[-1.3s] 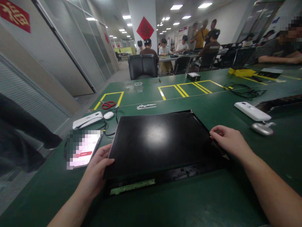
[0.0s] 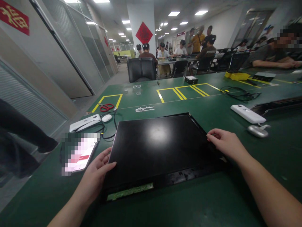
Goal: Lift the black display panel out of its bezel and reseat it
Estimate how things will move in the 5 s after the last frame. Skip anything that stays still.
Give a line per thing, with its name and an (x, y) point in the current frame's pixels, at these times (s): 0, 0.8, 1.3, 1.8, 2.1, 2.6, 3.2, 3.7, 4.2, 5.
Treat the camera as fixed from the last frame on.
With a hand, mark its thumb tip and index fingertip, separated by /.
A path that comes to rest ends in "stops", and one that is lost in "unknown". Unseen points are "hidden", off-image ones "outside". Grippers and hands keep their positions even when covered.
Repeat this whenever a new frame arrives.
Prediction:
left hand: (120, 162)/(116, 148) (120, 162)/(116, 147) (120, 159)/(115, 147) (116, 157)/(114, 146) (118, 160)/(117, 149) (118, 161)/(117, 152) (119, 161)/(118, 151) (122, 168)/(122, 153) (117, 185)/(127, 172) (116, 183)/(129, 175)

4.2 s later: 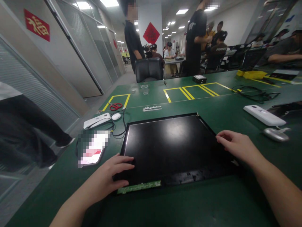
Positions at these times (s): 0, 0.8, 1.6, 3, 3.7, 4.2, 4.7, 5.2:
left hand: (126, 179)/(136, 168) (125, 178)/(138, 172) (124, 177)/(138, 172) (127, 177)/(138, 167) (127, 177)/(137, 168) (123, 160)/(121, 148) (121, 159)/(121, 152) (120, 158)/(123, 154)

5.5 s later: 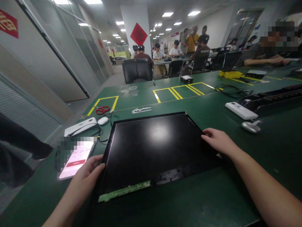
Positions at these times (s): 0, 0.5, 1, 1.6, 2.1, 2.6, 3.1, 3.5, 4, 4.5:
left hand: (107, 162)/(108, 157) (108, 163)/(106, 156) (111, 160)/(108, 154) (116, 161)/(110, 151) (112, 158)/(111, 150) (111, 157)/(107, 150) (114, 158)/(109, 151) (118, 163)/(110, 153) (106, 155)/(111, 149) (112, 158)/(112, 150)

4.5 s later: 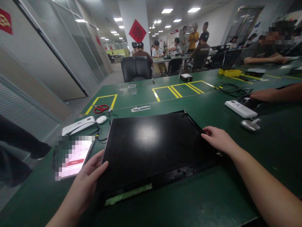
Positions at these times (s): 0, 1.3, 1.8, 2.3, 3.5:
black display panel: (153, 144) (156, 141) (184, 127) (213, 113) (218, 111)
left hand: (110, 157)/(111, 149) (86, 154)/(94, 147) (100, 153)/(109, 150) (117, 166)/(120, 156) (120, 171)/(126, 162)

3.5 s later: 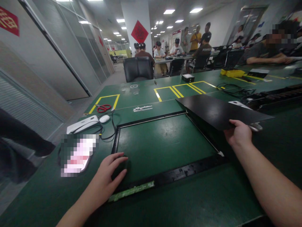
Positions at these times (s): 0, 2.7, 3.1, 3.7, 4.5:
black display panel: (220, 112) (148, 147) (148, 147) (146, 145) (155, 146)
right hand: (228, 121)/(234, 121) (209, 128)/(203, 121) (209, 129)/(204, 121) (206, 128)/(202, 122) (209, 124)/(207, 124)

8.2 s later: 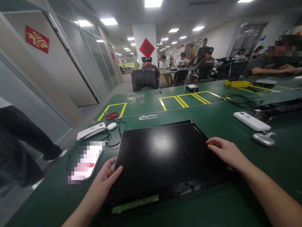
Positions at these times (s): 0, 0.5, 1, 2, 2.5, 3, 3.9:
left hand: (127, 165)/(123, 158) (125, 164)/(123, 155) (126, 165)/(122, 154) (123, 168)/(121, 159) (126, 171)/(123, 162) (127, 172)/(123, 162) (125, 195)/(133, 172)

